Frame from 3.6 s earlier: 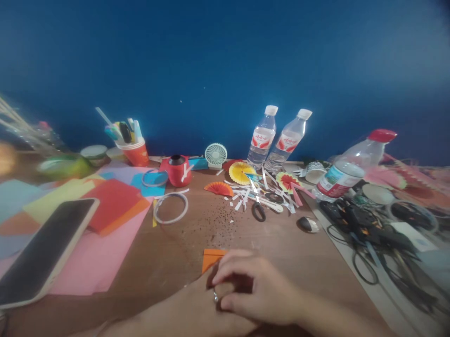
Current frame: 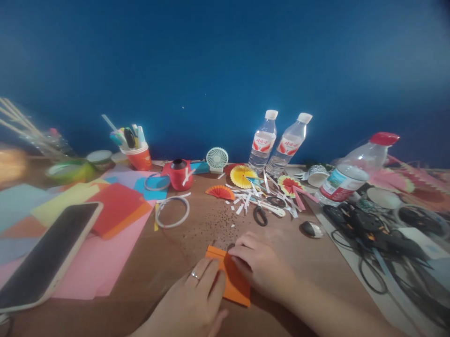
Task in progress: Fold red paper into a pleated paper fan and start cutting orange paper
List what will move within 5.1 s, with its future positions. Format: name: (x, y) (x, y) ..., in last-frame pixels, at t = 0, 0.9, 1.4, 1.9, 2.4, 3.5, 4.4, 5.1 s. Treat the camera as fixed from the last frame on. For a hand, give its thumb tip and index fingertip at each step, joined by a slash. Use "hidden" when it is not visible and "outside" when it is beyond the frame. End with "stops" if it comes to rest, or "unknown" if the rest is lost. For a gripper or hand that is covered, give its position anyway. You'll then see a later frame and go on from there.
folded orange paper: (231, 277) (232, 277) (229, 275) (229, 278) (231, 283) (226, 278) (226, 278) (216, 252)
white utility knife: (273, 209) (273, 209) (273, 209) (273, 209) (273, 209) (267, 207) (316, 198) (251, 211)
left hand: (225, 307)/(225, 273) (217, 301)/(228, 263) (222, 304)/(227, 256) (226, 313)/(232, 261) (224, 315)/(230, 266) (223, 311)/(223, 258) (225, 310)/(223, 257) (222, 313)/(220, 261)
right hand: (236, 257)/(230, 260) (242, 249)/(236, 251) (238, 258)/(235, 255) (239, 254)/(235, 256) (236, 262)/(230, 262) (278, 213)/(275, 214) (328, 198)/(334, 208) (261, 214)/(262, 231)

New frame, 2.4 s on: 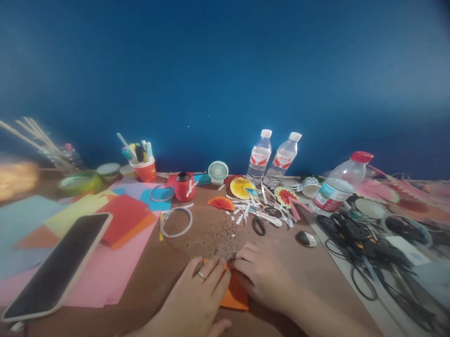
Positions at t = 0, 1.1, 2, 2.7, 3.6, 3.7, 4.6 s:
folded orange paper: (233, 290) (229, 286) (229, 286) (219, 261) (219, 265) stops
white utility knife: (270, 219) (266, 217) (308, 209) (251, 220) (248, 232) (248, 233) (248, 236)
left hand: (228, 322)/(233, 274) (227, 318)/(226, 267) (229, 316)/(226, 265) (226, 321)/(222, 269) stops
right hand: (238, 270)/(232, 270) (276, 223)/(274, 224) (319, 209)/(325, 218) (260, 223)/(262, 240) (250, 244)/(245, 237) (250, 242)/(244, 239) (253, 234)/(248, 242)

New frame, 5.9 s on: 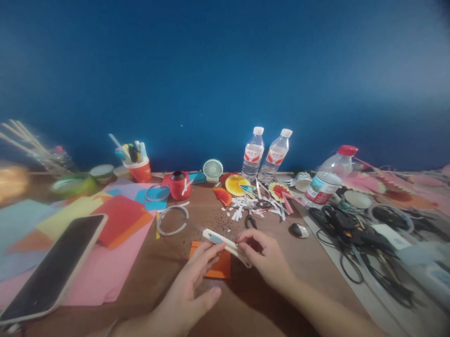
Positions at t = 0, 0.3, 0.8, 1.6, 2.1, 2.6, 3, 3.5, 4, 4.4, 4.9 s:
folded orange paper: (217, 264) (217, 264) (217, 264) (217, 264) (217, 264) (219, 262) (210, 252) (205, 252) (203, 250) stops
white utility knife: (226, 246) (227, 247) (229, 251) (229, 251) (229, 251) (246, 226) (242, 235) (239, 243) (239, 244) (237, 243) (235, 241)
left hand: (219, 286)/(222, 248) (218, 286)/(222, 249) (216, 288)/(221, 251) (217, 286)/(223, 250) (218, 287)/(224, 251) (215, 280)/(221, 247) (210, 265)/(207, 240) (211, 262)/(211, 239) (210, 260)/(213, 238) stops
right hand: (241, 245)/(240, 246) (243, 247)/(241, 246) (249, 233)/(249, 239) (276, 219)/(274, 223) (259, 224)/(255, 224) (253, 230)/(249, 226) (259, 236)/(249, 231) (257, 245)/(245, 242) (256, 245)/(244, 244) (254, 243)/(243, 242) (251, 242)/(239, 239)

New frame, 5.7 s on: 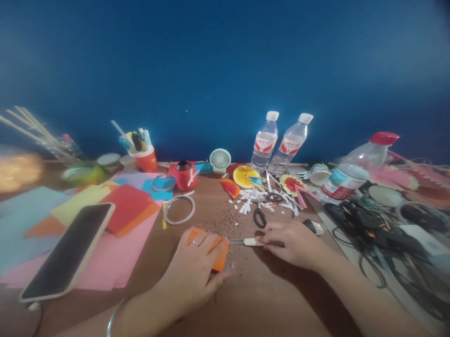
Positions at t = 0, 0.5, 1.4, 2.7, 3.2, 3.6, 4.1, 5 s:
folded orange paper: (214, 250) (217, 252) (216, 251) (223, 260) (223, 260) (223, 260) (223, 260) (228, 268)
left hand: (228, 269)/(231, 243) (227, 271)/(227, 239) (228, 267)/(228, 241) (223, 274)/(224, 243) (227, 276)/(227, 245) (227, 276)/(228, 245) (229, 277)/(229, 245) (224, 279)/(223, 250)

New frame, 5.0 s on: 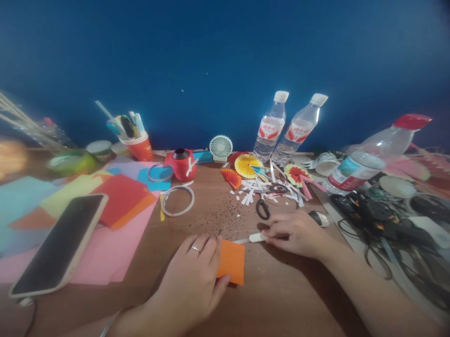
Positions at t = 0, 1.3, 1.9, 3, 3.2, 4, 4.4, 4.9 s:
white utility knife: (256, 238) (257, 239) (257, 238) (252, 236) (251, 236) (247, 234) stops
left hand: (225, 272)/(224, 242) (236, 290)/(238, 254) (242, 334)/(236, 252) (241, 334)/(235, 250) (243, 336)/(235, 251) outside/(240, 256) outside/(238, 252) outside/(237, 252)
right hand: (269, 237)/(270, 240) (271, 237)/(273, 242) (270, 237)/(272, 241) (265, 234)/(266, 239) (265, 234)/(264, 238) (260, 232)/(263, 237) (259, 231)/(261, 236) (257, 231)/(256, 233)

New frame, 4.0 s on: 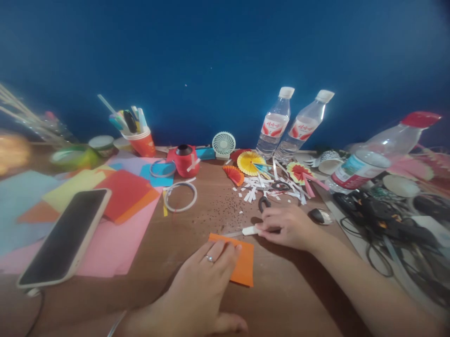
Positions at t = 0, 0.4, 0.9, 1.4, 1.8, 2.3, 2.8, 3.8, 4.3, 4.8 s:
white utility knife: (250, 230) (249, 230) (247, 229) (244, 227) (242, 227) (239, 227) (240, 215) (241, 226) (239, 236) (240, 226)
left hand: (250, 332)/(242, 251) (254, 331)/(240, 247) (253, 331)/(240, 247) (253, 333)/(240, 248) (254, 334)/(240, 249) (253, 333)/(240, 248) (250, 336)/(241, 247) (243, 326)/(233, 251) (244, 319)/(234, 249) (237, 293)/(216, 244)
right hand: (262, 228)/(265, 233) (261, 227)/(263, 232) (260, 227)/(258, 229) (256, 226)/(259, 229) (254, 225)/(257, 230) (251, 225)/(254, 230) (241, 236)/(250, 221) (250, 242)/(244, 240) (249, 243)/(248, 251) (248, 242)/(253, 240)

